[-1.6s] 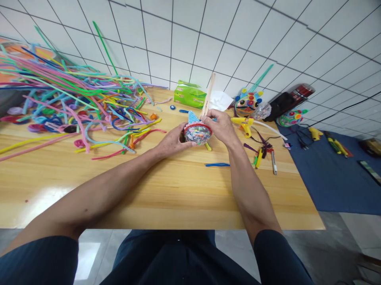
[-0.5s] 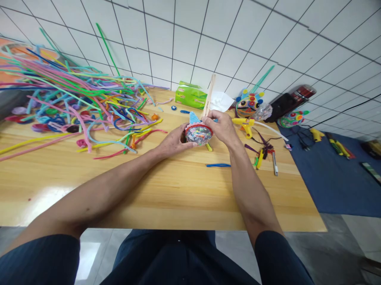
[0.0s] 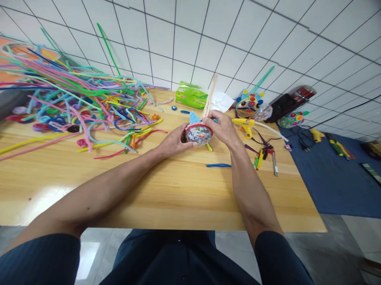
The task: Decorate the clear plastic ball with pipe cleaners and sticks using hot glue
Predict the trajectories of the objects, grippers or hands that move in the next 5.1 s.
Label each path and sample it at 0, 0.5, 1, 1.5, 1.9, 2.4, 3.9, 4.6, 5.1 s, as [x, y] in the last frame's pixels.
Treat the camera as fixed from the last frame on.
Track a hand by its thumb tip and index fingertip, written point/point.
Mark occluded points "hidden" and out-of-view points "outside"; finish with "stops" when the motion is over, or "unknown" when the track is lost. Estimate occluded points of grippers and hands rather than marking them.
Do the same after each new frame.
right hand: [204, 119]/[208, 124] [203, 119]/[208, 123] [213, 103]/[209, 103] [224, 122]/[229, 116] [199, 145]/[207, 129] [199, 144]/[206, 129] [228, 154]/[227, 155] [207, 151]/[205, 154] [198, 167]/[197, 171]

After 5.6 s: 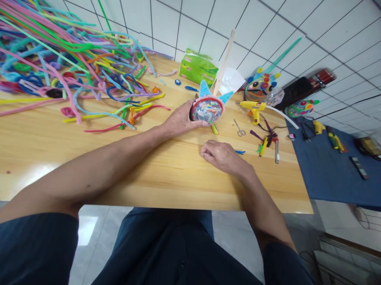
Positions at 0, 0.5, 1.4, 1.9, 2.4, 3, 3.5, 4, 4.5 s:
yellow hot glue gun: [254, 108] [254, 108] [254, 108] [254, 108] [254, 108] [254, 108] [254, 107] [246, 104] [243, 104]
right hand: [207, 151]/[206, 156] [210, 153]/[209, 157] [242, 109]/[244, 121] [234, 102]/[232, 107] [228, 105]/[224, 105] [249, 118]/[253, 122] [248, 111]/[251, 111] [243, 110]/[245, 108] [240, 108]/[243, 108]

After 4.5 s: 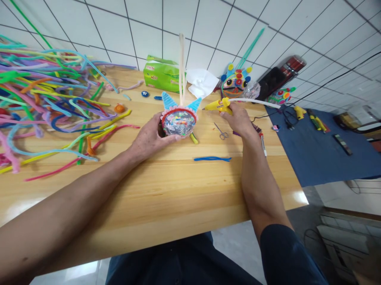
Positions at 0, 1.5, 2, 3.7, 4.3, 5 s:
yellow hot glue gun: [220, 105] [218, 105] [218, 104] [219, 105] [219, 105] [229, 102]
right hand: [218, 110]/[221, 109] [217, 111]/[219, 109] [217, 110]/[219, 108] [219, 109]/[219, 109] [218, 110]/[220, 109] [226, 108]/[226, 108]

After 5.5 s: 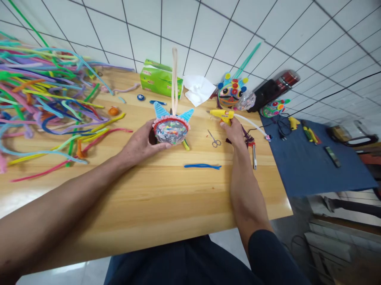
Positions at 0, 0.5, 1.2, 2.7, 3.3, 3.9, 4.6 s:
right hand: [220, 119]/[222, 117] [197, 139]/[204, 125] [174, 145]/[184, 123] [170, 143]/[183, 119] [171, 144]/[183, 120] stops

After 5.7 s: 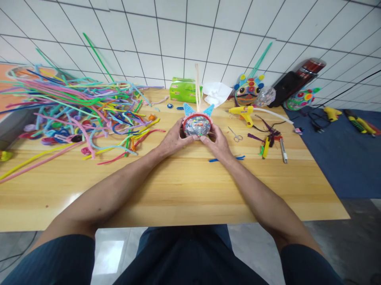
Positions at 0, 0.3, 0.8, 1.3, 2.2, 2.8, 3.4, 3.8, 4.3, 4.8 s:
folded dark blue pipe cleaner: [216, 160] [216, 160] [216, 160] [216, 160] [216, 160] [216, 160] [216, 160] [216, 160] [224, 164] [195, 177]
left hand: [200, 138]/[192, 119] [199, 138]/[191, 119] [198, 137]/[192, 119] [198, 137]/[192, 120] [197, 138]/[190, 123] [199, 140]/[191, 124] [199, 140]/[191, 122] [194, 134]/[189, 120] [183, 123]/[184, 117] [212, 165]/[206, 158]
right hand: [198, 136]/[204, 122] [199, 136]/[203, 122] [215, 126]/[210, 124] [208, 134]/[208, 128] [207, 132]/[207, 126] [207, 131]/[207, 127] [209, 131]/[207, 127] [248, 109]/[230, 115] [226, 161]/[226, 162] [206, 168]/[208, 168]

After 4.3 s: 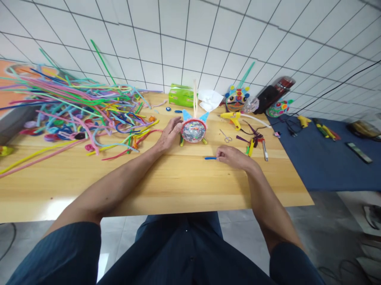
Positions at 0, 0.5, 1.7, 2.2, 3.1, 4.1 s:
folded dark blue pipe cleaner: [217, 158] [195, 159] [197, 164] [197, 164] [198, 163] [202, 156]
left hand: [182, 124]/[182, 119] [206, 159]/[201, 154] [195, 161]/[190, 165] [195, 165]/[189, 167] [193, 163]/[189, 166] [189, 152]/[185, 159]
right hand: [218, 159]/[218, 160] [201, 163]/[203, 163] [194, 166]/[197, 166] [197, 162]/[201, 164] [200, 157]/[204, 160] [217, 144]/[218, 150]

